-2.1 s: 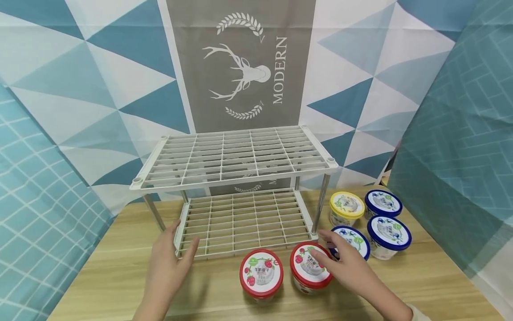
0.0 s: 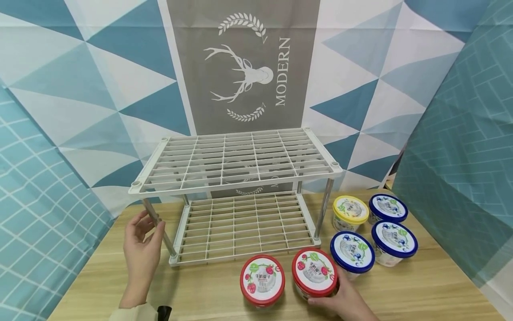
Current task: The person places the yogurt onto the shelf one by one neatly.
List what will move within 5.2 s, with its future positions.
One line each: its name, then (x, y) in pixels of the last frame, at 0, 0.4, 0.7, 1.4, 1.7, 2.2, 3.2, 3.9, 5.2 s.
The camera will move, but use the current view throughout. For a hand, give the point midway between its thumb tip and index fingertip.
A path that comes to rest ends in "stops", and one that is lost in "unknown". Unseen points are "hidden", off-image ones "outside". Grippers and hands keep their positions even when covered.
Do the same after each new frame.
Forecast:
red-lidded strawberry yogurt cup: (313, 274) (313, 274) (313, 274) (313, 273) (313, 268) (313, 262) (311, 252) (303, 243) (296, 235)

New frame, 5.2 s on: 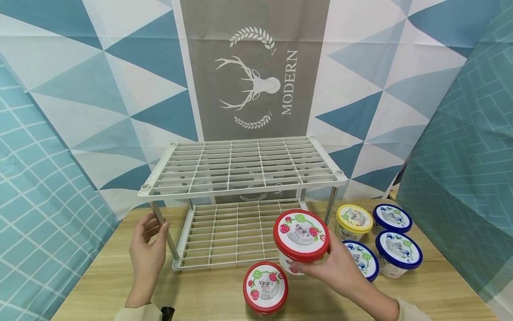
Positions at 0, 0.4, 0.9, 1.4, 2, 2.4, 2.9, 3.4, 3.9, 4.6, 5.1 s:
red-lidded strawberry yogurt cup: (301, 241) (299, 240) (296, 238) (294, 237) (289, 233) (286, 230) (284, 226) (283, 220) (280, 207) (273, 203) (266, 198)
right hand: (298, 242) (297, 241) (293, 239) (291, 238) (286, 232) (284, 230) (281, 225) (279, 219) (275, 205) (269, 200) (263, 197)

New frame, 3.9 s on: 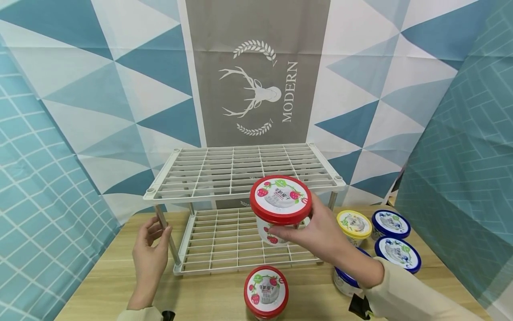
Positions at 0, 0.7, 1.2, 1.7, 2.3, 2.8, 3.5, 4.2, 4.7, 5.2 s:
red-lidded strawberry yogurt cup: (281, 210) (275, 205) (268, 200) (265, 196) (259, 191) (255, 184) (245, 177) (240, 175) (235, 173) (231, 172)
right hand: (276, 208) (270, 202) (264, 199) (261, 195) (253, 188) (250, 183) (241, 174) (235, 171) (231, 169) (227, 168)

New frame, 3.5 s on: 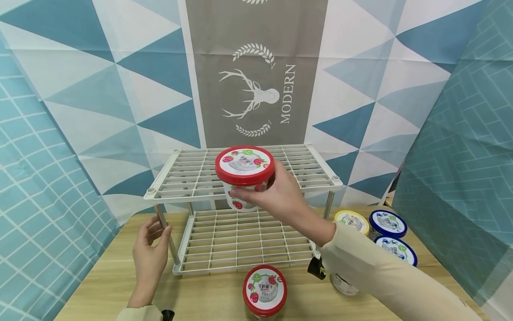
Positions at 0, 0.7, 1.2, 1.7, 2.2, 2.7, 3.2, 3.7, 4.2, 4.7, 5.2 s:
red-lidded strawberry yogurt cup: (244, 177) (239, 174) (235, 172) (230, 172) (228, 170) (228, 169) (224, 169) (221, 169) (216, 165) (211, 165) (210, 165)
right hand: (240, 174) (235, 170) (230, 169) (226, 168) (223, 166) (223, 166) (219, 165) (217, 164) (210, 161) (206, 160) (204, 159)

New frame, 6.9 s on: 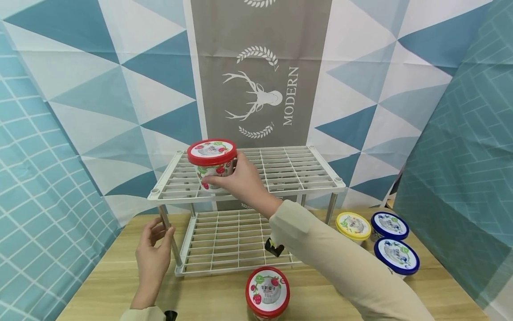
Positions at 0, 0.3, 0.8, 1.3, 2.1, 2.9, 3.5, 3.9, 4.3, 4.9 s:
right hand: (208, 167) (208, 168) (209, 166) (218, 162) (250, 170) (285, 201) (298, 239) (298, 261) (294, 279) (287, 288)

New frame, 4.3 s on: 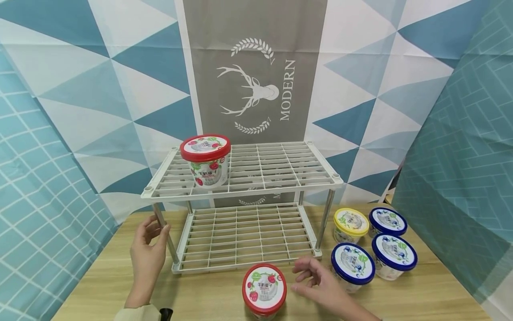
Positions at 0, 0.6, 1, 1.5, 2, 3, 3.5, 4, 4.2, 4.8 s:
red-lidded strawberry yogurt cup: (265, 290) (265, 290) (265, 290) (265, 290) (265, 290) (265, 289) (265, 289) (268, 288) (271, 286) (280, 269)
right hand: (290, 277) (283, 286) (278, 289) (276, 293) (274, 294) (266, 296) (263, 296) (265, 292) (269, 288) (280, 272)

